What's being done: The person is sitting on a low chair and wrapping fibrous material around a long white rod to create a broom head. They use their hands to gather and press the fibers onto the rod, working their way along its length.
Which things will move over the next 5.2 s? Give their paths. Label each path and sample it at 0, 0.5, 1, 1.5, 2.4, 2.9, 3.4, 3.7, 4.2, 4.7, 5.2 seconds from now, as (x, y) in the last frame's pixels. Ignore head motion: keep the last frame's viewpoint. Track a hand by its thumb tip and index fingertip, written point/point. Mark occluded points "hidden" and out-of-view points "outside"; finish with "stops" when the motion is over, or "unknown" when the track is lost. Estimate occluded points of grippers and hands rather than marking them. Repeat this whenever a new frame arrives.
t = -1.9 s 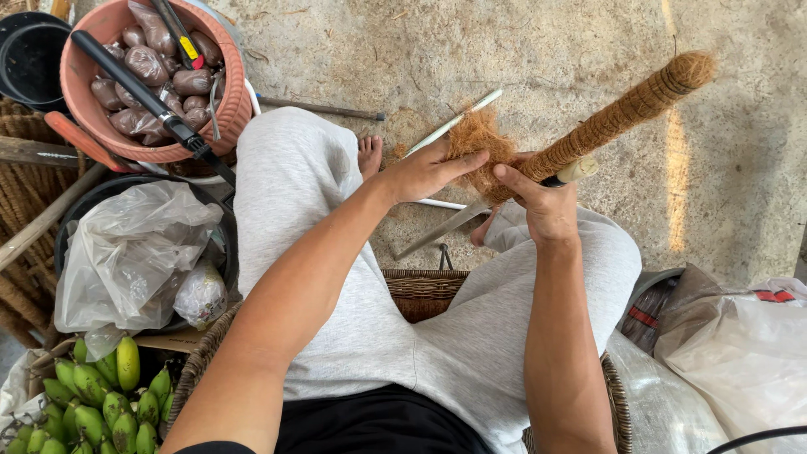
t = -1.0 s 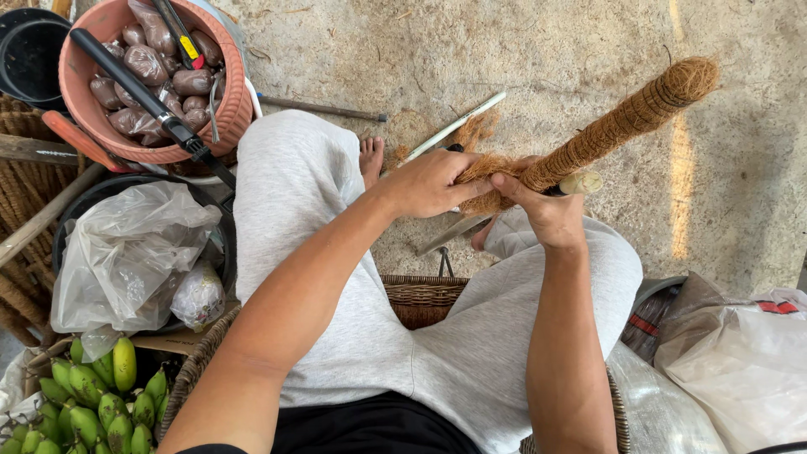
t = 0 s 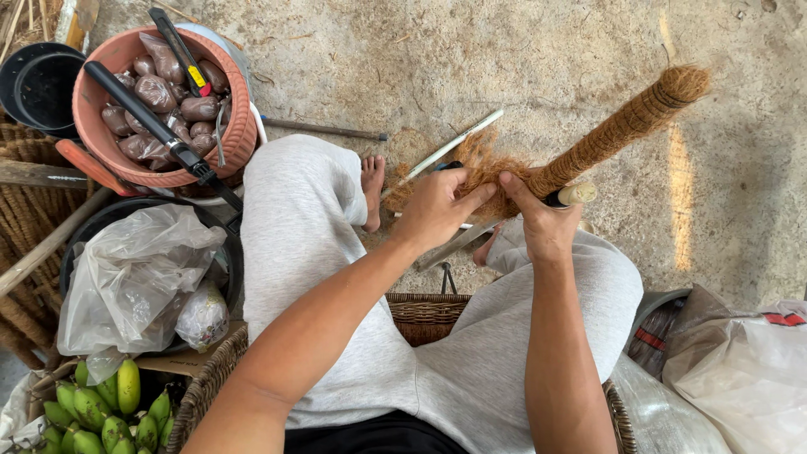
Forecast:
clump of brown coconut fiber: (489, 180) (503, 179) (501, 166) (498, 162) (501, 177) (504, 174) (492, 165) (475, 154) (484, 169) (477, 181) (485, 183)
left hand: (495, 192)/(478, 199) (498, 188)/(496, 181) (503, 183)/(493, 174) (497, 184)/(492, 182) (495, 176)/(488, 200) (486, 181)/(482, 170) (514, 190)/(488, 177) (484, 159)/(480, 157) (498, 188)/(495, 171) (495, 172)/(519, 156) (500, 174)/(514, 140)
right hand: (508, 179)/(520, 172) (503, 197)/(515, 174) (507, 190)/(517, 167) (509, 187)/(522, 168) (500, 193)/(511, 172) (507, 189)/(524, 166) (499, 195)/(509, 176) (509, 183)/(525, 161) (503, 186)/(514, 179) (499, 191)/(512, 178) (507, 189)/(518, 173)

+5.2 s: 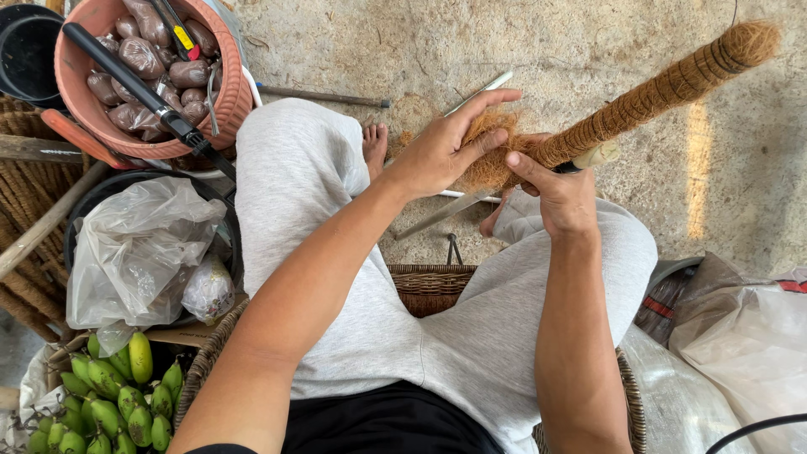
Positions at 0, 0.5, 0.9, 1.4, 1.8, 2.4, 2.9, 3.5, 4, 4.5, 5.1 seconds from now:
white rod wrapped in brown fiber: (590, 132) (590, 124) (615, 148) (588, 126) (603, 124) (635, 130) (635, 134) (592, 121) (597, 123) (619, 138) (620, 150)
clump of brown coconut fiber: (489, 151) (486, 136) (484, 149) (483, 162) (495, 163) (516, 165) (512, 171) (496, 182) (491, 175) (497, 188) (479, 153)
pale stick spool of black thread: (584, 158) (583, 156) (630, 175) (614, 158) (618, 164) (661, 170) (654, 178) (614, 157) (639, 151) (670, 180) (665, 185)
left hand: (505, 141)/(521, 104) (496, 142)/(498, 134) (490, 153)/(500, 132) (493, 184)/(503, 155) (486, 184)/(505, 161) (510, 188)/(523, 156) (527, 191)/(500, 157) (527, 211)/(518, 198) (492, 180)/(520, 159) (496, 217)/(519, 191) (485, 166)/(506, 150)
right hand: (512, 158)/(524, 141) (517, 142)/(525, 132) (547, 152)/(551, 149) (515, 140)/(525, 135) (519, 138)/(534, 134) (557, 130)/(575, 129) (557, 132)/(576, 131) (546, 133)/(540, 139) (568, 119)/(558, 139) (581, 144)/(572, 149) (568, 160)/(570, 161)

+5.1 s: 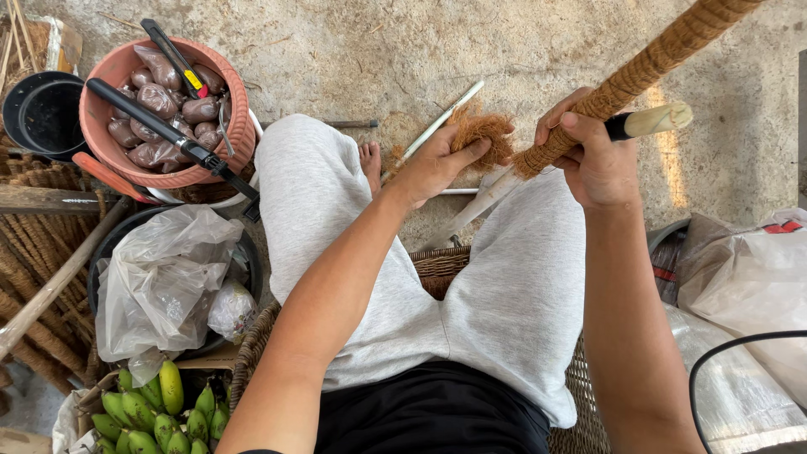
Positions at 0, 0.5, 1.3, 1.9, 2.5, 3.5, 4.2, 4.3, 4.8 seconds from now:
white rod wrapped in brown fiber: (603, 102) (556, 105) (557, 108) (552, 108) (551, 109) (555, 113) (559, 89) (558, 88) (564, 84)
clump of brown coconut fiber: (482, 136) (473, 127) (490, 128) (491, 129) (485, 127) (480, 125) (493, 135) (492, 135) (506, 139)
pale stick spool of black thread: (644, 122) (572, 136) (569, 141) (563, 140) (567, 136) (575, 134) (615, 85) stops
left hand: (489, 145)/(504, 131) (476, 124)/(489, 94) (478, 130)/(480, 127) (469, 127)/(473, 117) (484, 134)/(480, 143) (481, 122)/(483, 122) (493, 149)/(509, 135) (493, 148)/(511, 134) (493, 131)/(521, 134)
right hand: (563, 118)/(563, 121) (499, 142)/(510, 124) (498, 144)/(504, 123) (495, 143)/(501, 122) (495, 143)/(499, 123) (501, 138)/(507, 123) (518, 92)/(534, 91) (516, 91)/(533, 88) (520, 81)/(540, 81)

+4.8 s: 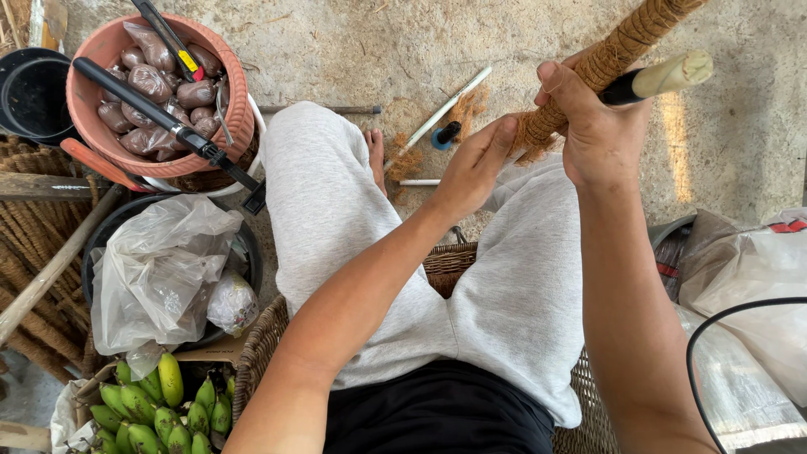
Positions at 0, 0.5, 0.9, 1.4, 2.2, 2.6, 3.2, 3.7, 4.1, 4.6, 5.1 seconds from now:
white rod wrapped in brown fiber: (590, 74) (613, 81) (599, 81) (604, 83) (578, 95) (627, 100) (699, 100) (729, 109) (701, 90) (701, 91) (639, 73)
clump of brown coconut fiber: (522, 131) (530, 141) (515, 149) (526, 159) (520, 147) (536, 154) (575, 137) (589, 157) (563, 164) (583, 161) (574, 144)
pale stick spool of black thread: (653, 79) (689, 89) (662, 91) (672, 90) (672, 107) (691, 175) (703, 229) (717, 177) (681, 158) (694, 153) (642, 191)
left hand: (510, 122)/(537, 125) (553, 160)/(543, 136) (498, 126)/(542, 148) (516, 133)/(529, 173) (541, 166)/(541, 156) (579, 199)/(562, 135) (615, 165)/(599, 125) (622, 195)/(603, 176) (546, 116)/(600, 144) (597, 169)/(607, 154) (586, 136)/(593, 127)
right hand: (546, 69)/(567, 70) (568, 82)/(586, 84) (550, 90)/(570, 85) (556, 98)/(572, 91) (637, 88)/(582, 103) (622, 139)/(612, 161) (646, 173)/(651, 182) (634, 153)/(637, 152) (613, 149)/(627, 176) (625, 150)/(621, 136) (567, 177)/(592, 157)

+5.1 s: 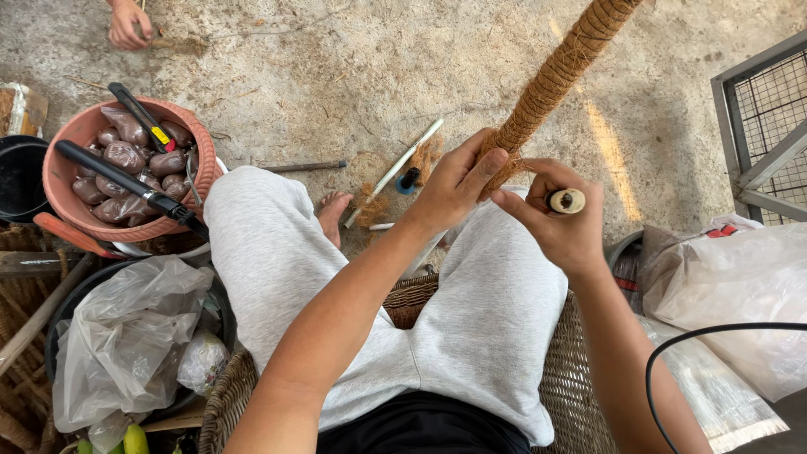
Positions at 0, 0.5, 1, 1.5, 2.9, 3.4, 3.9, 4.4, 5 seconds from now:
white rod wrapped in brown fiber: (536, 106) (540, 107) (540, 103) (544, 99) (605, 96) (607, 79) (590, 96) (585, 111) (590, 114)
clump of brown coconut fiber: (501, 168) (501, 176) (501, 154) (500, 154) (501, 173) (500, 177) (497, 179) (482, 199) (479, 179)
pale stick spool of black thread: (565, 201) (577, 175) (579, 181) (557, 190) (590, 154) (577, 156) (572, 161) (585, 161) (589, 160)
left hand: (503, 158)/(516, 153) (494, 159)/(516, 160) (512, 157)/(509, 147) (510, 155)/(508, 155) (493, 179)/(506, 152) (476, 159)/(506, 163) (482, 169)/(510, 167) (478, 177)/(510, 177) (495, 198)/(504, 162)
right hand: (501, 197)/(520, 177) (511, 178)/(516, 188) (524, 176)/(519, 174) (515, 194)/(510, 192) (530, 144)/(523, 137) (523, 154)/(515, 141) (511, 172)/(497, 158) (513, 175)/(510, 148) (526, 169)/(515, 153)

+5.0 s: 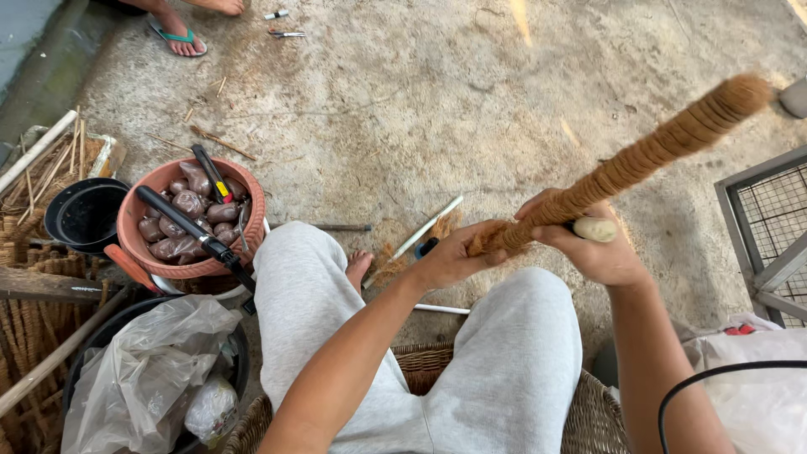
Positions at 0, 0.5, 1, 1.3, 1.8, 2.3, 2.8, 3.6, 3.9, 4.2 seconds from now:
white rod wrapped in brown fiber: (589, 190) (597, 211) (596, 198) (543, 189) (532, 193) (575, 190) (604, 193) (543, 185) (517, 187) (511, 189)
clump of brown coconut fiber: (492, 240) (486, 239) (452, 198) (460, 189) (466, 201) (428, 188) (337, 161) (450, 209) (457, 205) (461, 203)
pale stick spool of black thread: (589, 228) (623, 229) (608, 232) (561, 231) (555, 225) (601, 222) (644, 220) (580, 204) (542, 211) (538, 211)
left hand: (507, 257)/(515, 226) (487, 243)/(513, 231) (456, 192)/(474, 181) (463, 189)/(477, 175) (466, 198)/(471, 201) (433, 182)/(438, 179) (342, 153)/(347, 153) (451, 201)/(461, 202) (448, 198)/(459, 202) (456, 193)/(469, 214)
right hand: (534, 232)/(524, 219) (567, 255)/(541, 236) (536, 218)/(550, 209) (498, 207)/(507, 195) (493, 207)/(504, 199) (533, 194)/(547, 194) (564, 188)/(586, 187) (508, 192)/(519, 187) (479, 209)/(487, 204) (479, 210)/(486, 204)

